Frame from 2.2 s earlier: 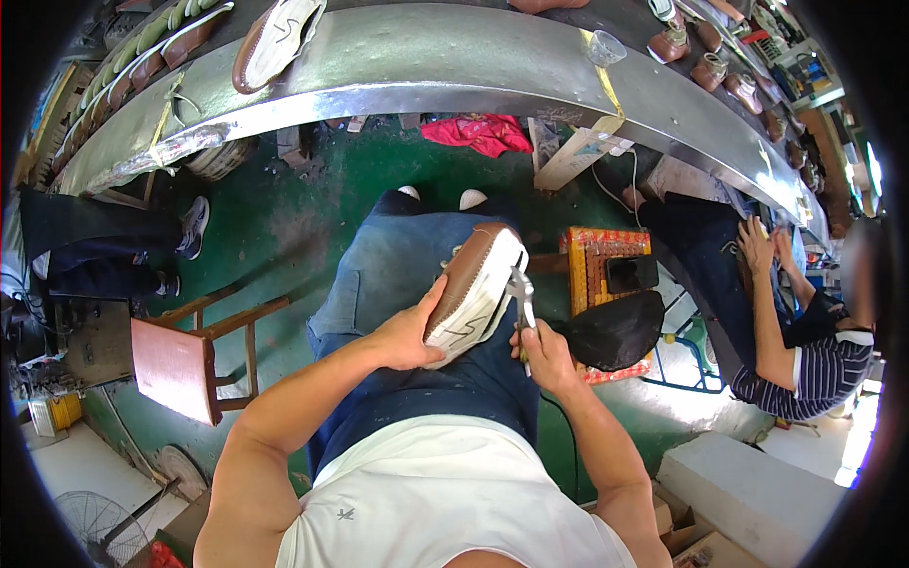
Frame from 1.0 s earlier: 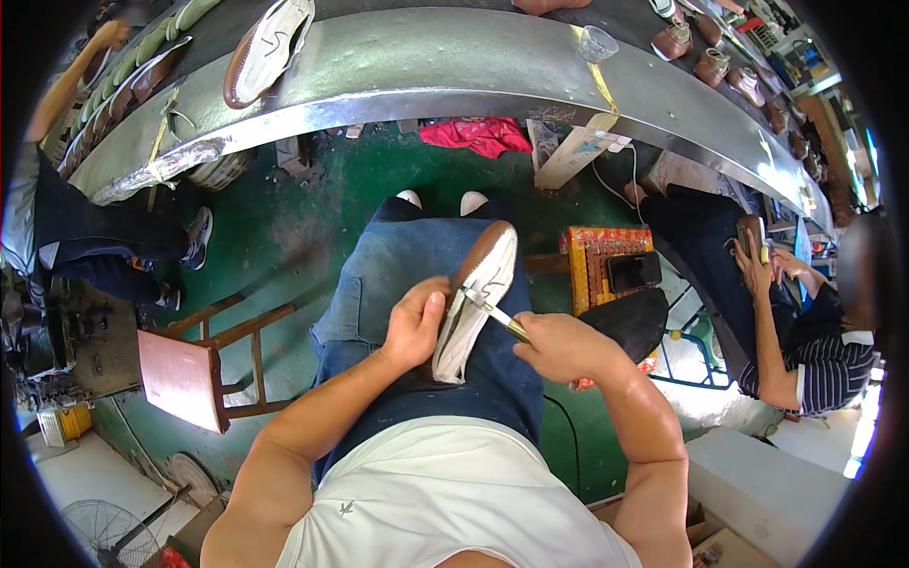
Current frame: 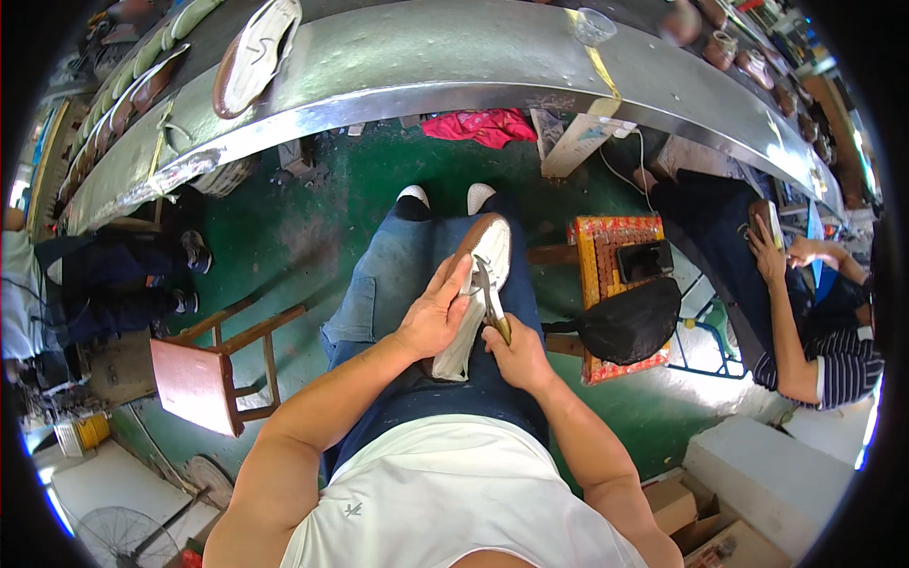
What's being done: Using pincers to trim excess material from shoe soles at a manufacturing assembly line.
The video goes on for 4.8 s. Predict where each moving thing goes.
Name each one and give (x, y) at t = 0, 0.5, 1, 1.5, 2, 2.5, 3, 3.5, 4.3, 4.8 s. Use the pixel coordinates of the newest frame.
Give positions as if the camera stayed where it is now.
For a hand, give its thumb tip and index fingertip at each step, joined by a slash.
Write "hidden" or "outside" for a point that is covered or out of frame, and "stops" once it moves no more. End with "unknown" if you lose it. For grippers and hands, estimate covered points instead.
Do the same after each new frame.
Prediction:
metal lasting pincers: (491, 301) (521, 268) (490, 294) (477, 349) (489, 363) (491, 391) (489, 361) (516, 323) (528, 285) (519, 310)
brown shoe with white sole: (470, 297) (474, 299) (470, 299) (471, 299) (474, 303) (486, 300) (485, 295) (447, 86) outside outside
brown shoe with white sole: (257, 57) (257, 57) (257, 57) (257, 57) (257, 57) (257, 57) (257, 57) (257, 57) (266, 62) (332, 144)
left hand: (465, 299)/(461, 255) (469, 297)/(483, 268) (470, 299)/(455, 255) (473, 299)/(469, 263) (471, 315)/(461, 264) (472, 342)/(448, 286) (463, 365)/(440, 298) (413, 133)/(414, 89) (292, 17)/(269, 1) (337, 102)/(342, 53)
right hand: (492, 328)/(495, 325) (519, 290)/(521, 306) (503, 317)/(512, 324) (503, 372)/(503, 346) (507, 386)/(513, 371) (526, 405)/(528, 397) (501, 380)/(512, 373) (523, 337)/(515, 350) (536, 300)/(522, 318) (521, 333)/(513, 339)

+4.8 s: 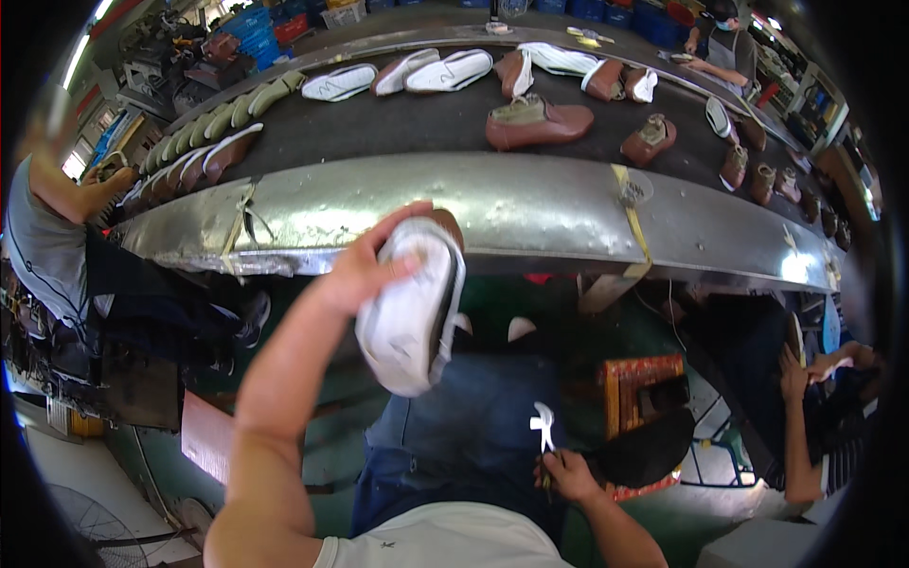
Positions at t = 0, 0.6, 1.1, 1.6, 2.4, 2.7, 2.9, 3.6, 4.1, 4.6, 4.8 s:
metal lasting pincers: (545, 437) (507, 441) (500, 420) (508, 402) (526, 453) (516, 445) (513, 450) (526, 394) (520, 384) (514, 434) (517, 429)
brown shoe with white sole: (412, 301) (472, 435) (467, 432) (475, 429) (506, 418) (502, 417) (506, 409) stops
left hand: (421, 269)/(422, 213) (464, 412)/(462, 371) (455, 404)/(462, 372) (468, 398)/(468, 363) (480, 459)/(480, 403) (471, 416)/(479, 403) (467, 403)/(477, 394) (491, 418)/(493, 384) (497, 425)/(501, 392) (484, 436)/(467, 406) (493, 459)/(476, 408)
right hand: (545, 457)/(538, 462) (506, 478)/(500, 468) (503, 448)/(511, 434) (505, 440)/(516, 429) (536, 473)/(539, 450) (530, 466)/(536, 453) (525, 472)/(530, 448) (536, 418)/(546, 413) (529, 399)/(541, 402) (517, 444)/(529, 444) (524, 447)/(535, 445)

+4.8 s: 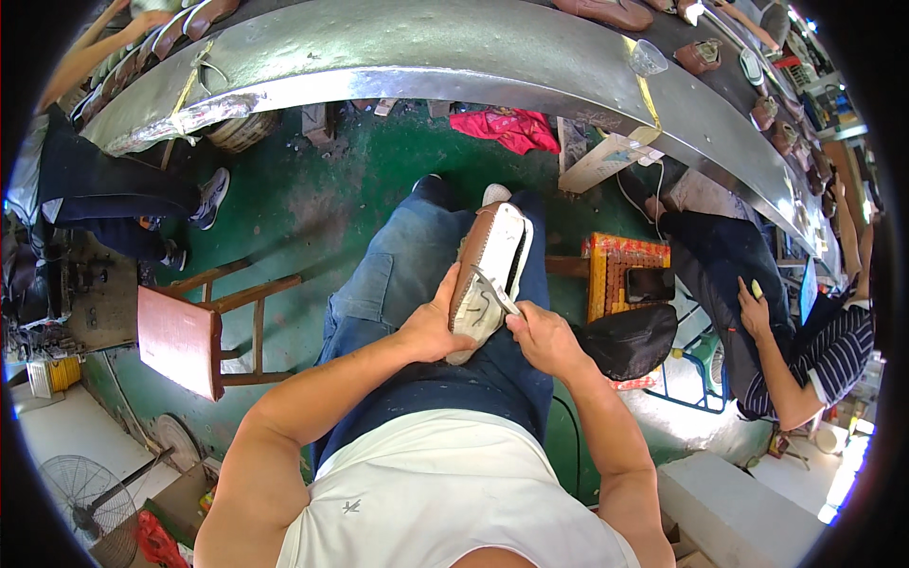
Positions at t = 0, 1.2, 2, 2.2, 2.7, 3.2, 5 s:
metal lasting pincers: (500, 295) (534, 293) (507, 280) (515, 273) (514, 295) (528, 241) (514, 340)
left hand: (471, 329)/(453, 268) (483, 268)/(471, 274) (475, 243)/(487, 243) (485, 243)/(488, 238) (497, 248)/(490, 242) (503, 251)/(493, 247) (508, 294)/(494, 246)
right hand: (507, 317)/(518, 317) (544, 325)/(543, 303) (514, 305)/(525, 305) (516, 300)/(521, 312) (515, 307)/(503, 317) (543, 251)/(537, 272) (526, 360)/(536, 352)

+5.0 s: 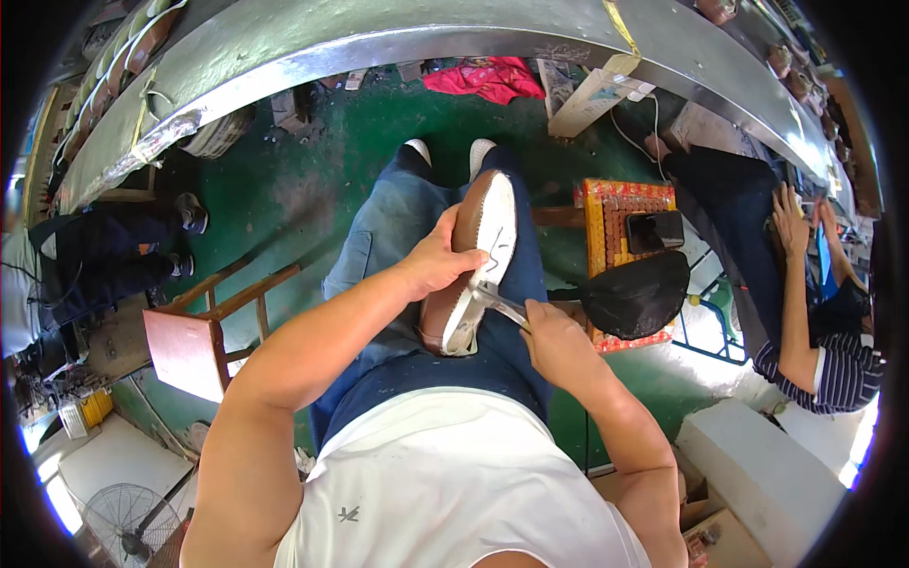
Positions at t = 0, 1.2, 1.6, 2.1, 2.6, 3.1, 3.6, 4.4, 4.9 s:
metal lasting pincers: (504, 307) (489, 356) (505, 288) (522, 251) (515, 242) (523, 260) (514, 234) (494, 313) (494, 313)
brown shoe with white sole: (472, 263) (472, 263) (472, 260) (465, 262) (463, 260) (469, 266) (466, 267) (442, 103) (457, 55)
left hand: (489, 260)/(471, 207) (469, 295)/(432, 233) (462, 320)/(433, 243) (478, 239)/(465, 205) (476, 242)/(464, 206) (488, 230)/(477, 213) (491, 243)/(467, 215) (389, 84)/(464, 83) (391, 39)/(467, 32)
right hand: (519, 328)/(530, 318) (519, 372)/(522, 366) (507, 331)/(521, 327) (539, 280)/(542, 258) (535, 262)/(542, 241) (533, 284)/(547, 286) (528, 257)/(533, 273) (519, 324)/(535, 286) (480, 193)/(489, 32)

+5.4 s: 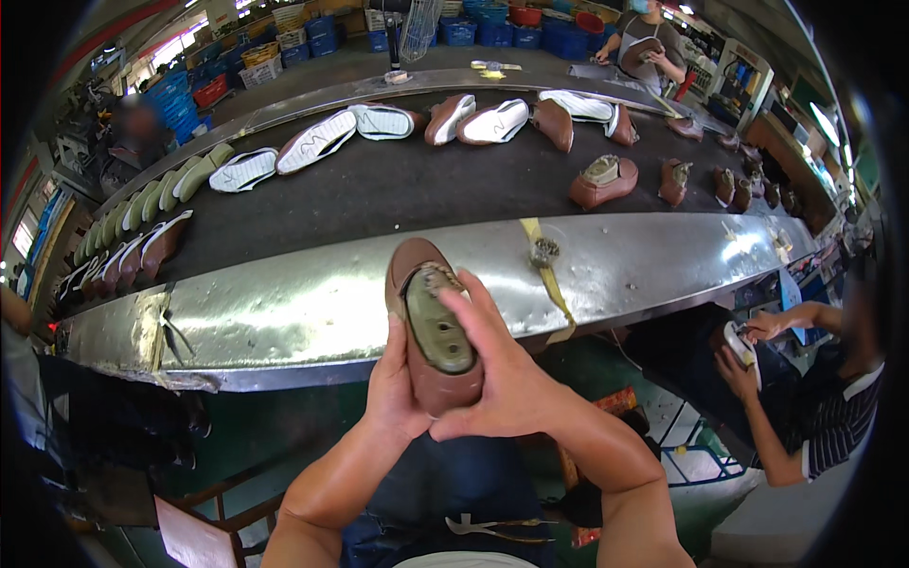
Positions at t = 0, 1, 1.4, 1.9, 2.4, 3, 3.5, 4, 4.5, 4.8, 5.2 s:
brown shoe with white sole: (436, 328) (547, 163) (546, 161) (554, 169) stops
brown shoe with white sole: (450, 119) (461, 107) (462, 107) (343, 210) (340, 200) (322, 210) (257, 305) (242, 343) stops
brown shoe with white sole: (493, 122) (499, 117) (497, 123) (409, 194) (409, 194) (409, 194) (409, 194) (401, 194) (398, 499) (429, 534) (426, 523)
left hand: (396, 314)/(444, 298) (484, 127)/(459, 127) (485, 139)/(459, 142) (259, 207)/(268, 215) (336, 232)/(325, 213) (299, 234)/(305, 214) (242, 333)/(222, 280) (380, 185)/(366, 206) (360, 536)/(354, 513) (419, 557)/(398, 509) (475, 492)/(467, 463)
right hand: (432, 409)/(446, 297) (529, 194)/(564, 163) (528, 193)/(566, 164) (548, 190)/(570, 181) (555, 267)/(577, 248) (539, 273)/(559, 255) (546, 274)/(567, 255) (542, 275)/(561, 256) (546, 287)/(565, 272) (493, 500)/(506, 480) outside/(502, 543)

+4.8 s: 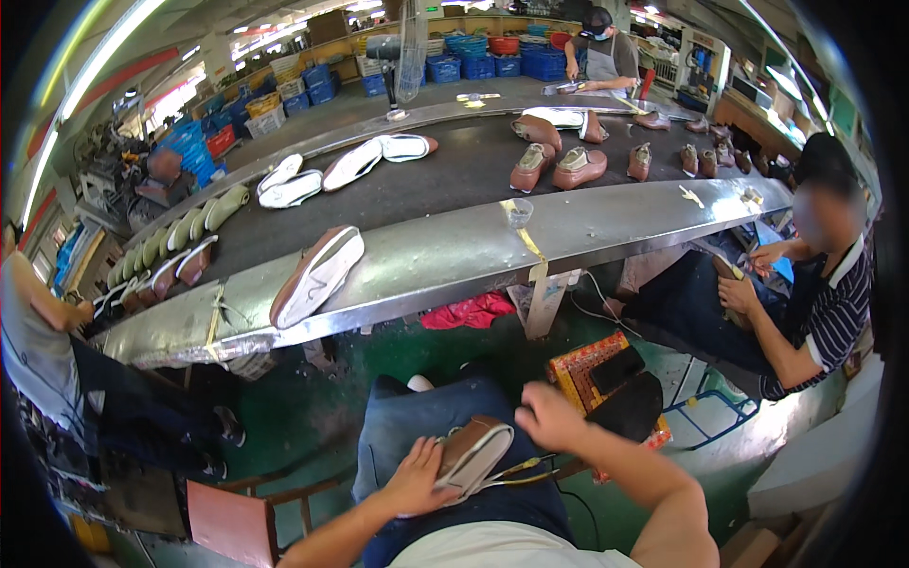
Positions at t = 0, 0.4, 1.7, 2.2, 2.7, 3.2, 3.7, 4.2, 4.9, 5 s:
metal lasting pincers: (508, 474) (514, 485) (452, 418) (445, 402) (478, 422) (535, 422) (503, 463) (496, 464) (502, 450) (502, 438)
brown shoe with white sole: (467, 459) (464, 458) (433, 447) (435, 444) (448, 442) (485, 440) (493, 442) (490, 441) stops
left hand: (459, 489)/(438, 442) (504, 413)/(495, 398) (414, 415)/(409, 392) (416, 410)/(409, 391) (424, 453)/(415, 435) (473, 465)/(471, 417) (482, 489)/(463, 439) (480, 484)/(461, 441) (461, 444)/(459, 435) (466, 446)/(459, 433)
right hand: (520, 415)/(529, 397) (532, 502)/(536, 474) (468, 437)/(471, 427) (463, 434)/(471, 434) (472, 445)/(480, 450) (534, 453)/(541, 447) (538, 468)/(529, 450) (526, 478)/(523, 462) (531, 469)/(524, 440) (529, 459)/(522, 431)

